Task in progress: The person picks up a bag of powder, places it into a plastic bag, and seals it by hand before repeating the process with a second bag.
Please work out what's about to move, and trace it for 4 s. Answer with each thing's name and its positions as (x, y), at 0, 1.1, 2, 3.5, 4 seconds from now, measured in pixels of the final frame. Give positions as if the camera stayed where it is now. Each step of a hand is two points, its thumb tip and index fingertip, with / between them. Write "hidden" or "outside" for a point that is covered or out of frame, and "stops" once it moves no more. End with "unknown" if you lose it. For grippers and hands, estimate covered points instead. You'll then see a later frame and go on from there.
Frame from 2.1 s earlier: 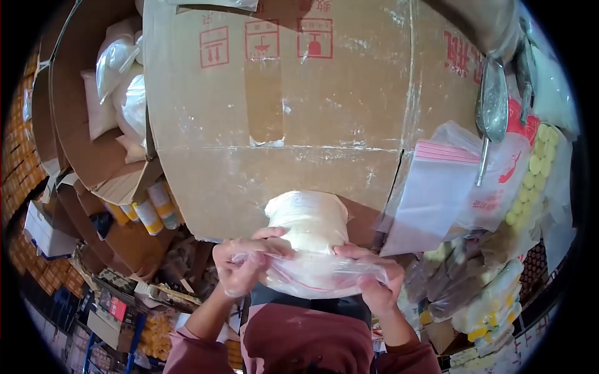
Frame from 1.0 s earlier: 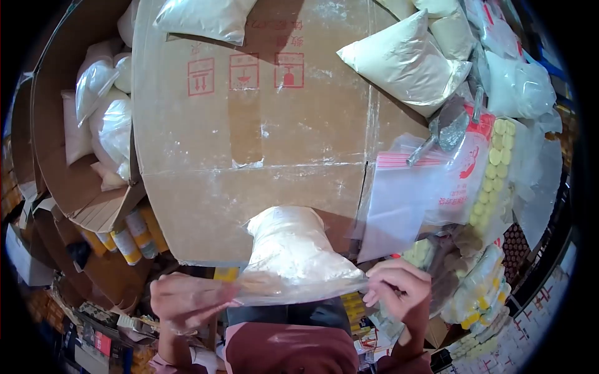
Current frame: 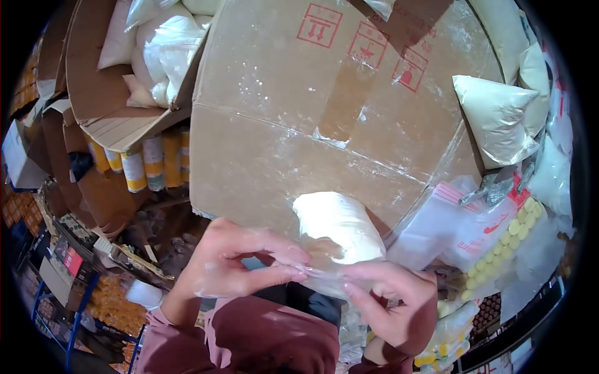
zip bag of white powder: (337, 236) (326, 216) (330, 209) (339, 224) (353, 235)
left hand: (298, 273)/(303, 260) (297, 256)/(296, 251) (292, 262)/(293, 246) (301, 273)/(296, 262) (308, 286)/(312, 273)
right hand: (353, 286)/(350, 272) (356, 273)/(341, 267) (314, 272)/(315, 252) (340, 272)/(341, 263) (351, 285)/(355, 274)

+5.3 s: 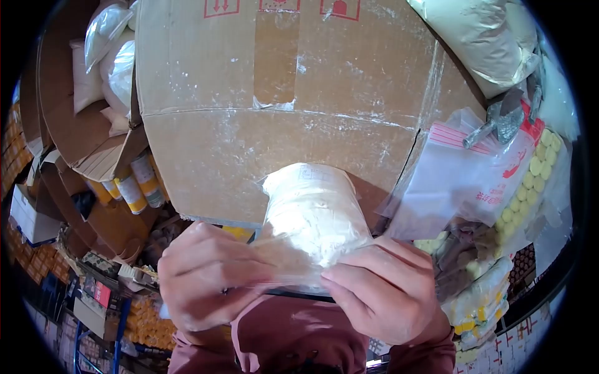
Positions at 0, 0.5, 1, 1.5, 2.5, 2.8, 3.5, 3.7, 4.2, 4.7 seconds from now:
zip bag of white powder: (312, 218) (333, 218) (339, 214) (344, 212) (351, 211) (350, 213) (343, 202) (340, 197) (337, 195) (328, 196)
left hand: (270, 283)/(262, 269) (292, 274)/(291, 255) (336, 287)/(346, 276) (330, 285)/(344, 264) (369, 293)/(395, 271) (365, 277)/(366, 262) (351, 272)/(366, 256) (350, 268)/(367, 253) (353, 268)/(366, 249) (332, 271)/(342, 256)
right hand: (332, 281)/(335, 273) (379, 280)/(387, 268) (376, 282)/(384, 272) (391, 289)/(411, 279) (397, 284)/(410, 276) (388, 279)/(402, 266) (383, 268)/(394, 264) (376, 267)/(388, 261) (368, 269)/(377, 257) (364, 272)/(369, 264)

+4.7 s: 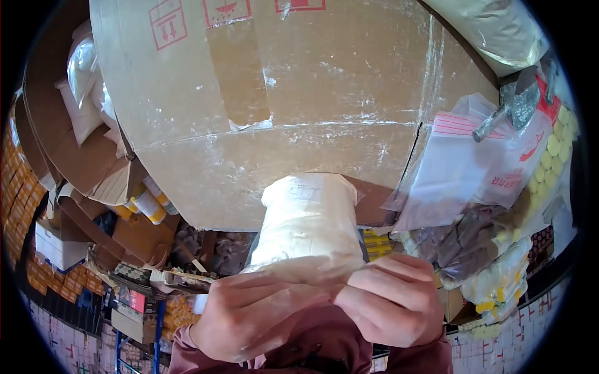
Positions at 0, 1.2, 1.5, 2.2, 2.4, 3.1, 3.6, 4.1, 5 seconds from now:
zip bag of white powder: (308, 229) (300, 235) (299, 235) (310, 234) (310, 241) (298, 254) (315, 135) hidden hidden
left hand: (313, 301)/(318, 293) (262, 301)/(258, 295) (268, 301)/(258, 294) (259, 297)/(253, 292) (250, 295)/(245, 293) (216, 309)/(204, 296) (278, 220)/(255, 164) unknown
right hand: (346, 301)/(348, 298) (314, 307)/(304, 299) (307, 301)/(298, 297) (310, 310)/(302, 295) (367, 302)/(366, 296) (407, 288)/(418, 267) (294, 221)/(311, 158) outside unknown

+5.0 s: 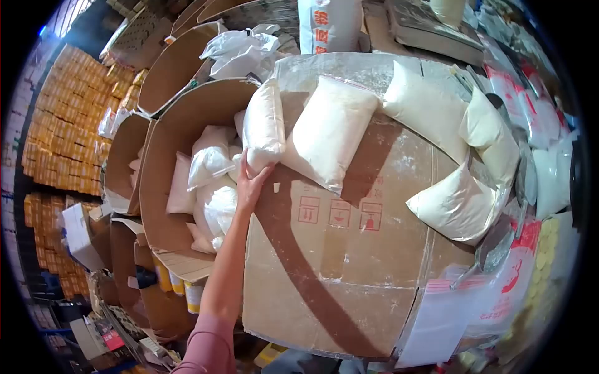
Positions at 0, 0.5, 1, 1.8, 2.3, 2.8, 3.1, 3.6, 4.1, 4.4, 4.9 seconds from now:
zip bag of white powder: hidden hidden (255, 127) (271, 121) (305, 90) (297, 82) stops
knotted bag of white powder: (455, 206) (455, 206) (455, 206) (455, 206) (455, 206) (455, 206) (455, 206) (455, 206) (458, 202) (403, 236) (343, 271)
empty clear zip bag: hidden hidden hidden hidden hidden hidden hidden (457, 325) (457, 325) (457, 325) (445, 323)

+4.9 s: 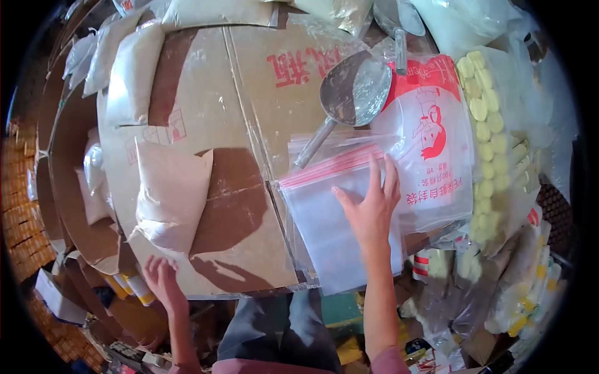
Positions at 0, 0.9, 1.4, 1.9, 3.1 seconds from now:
empty clear zip bag: (339, 223) (300, 241) (282, 253) (270, 241) (225, 267)
left hand: (167, 262)/(159, 255) (305, 275)/(307, 265) (294, 297)/(297, 288) (286, 290)/(288, 277) (214, 326)/(216, 320)
right hand: (344, 188)/(370, 156) (310, 293)/(320, 268) (298, 296)/(306, 284) (297, 284)/(296, 276) (217, 319)/(220, 318)

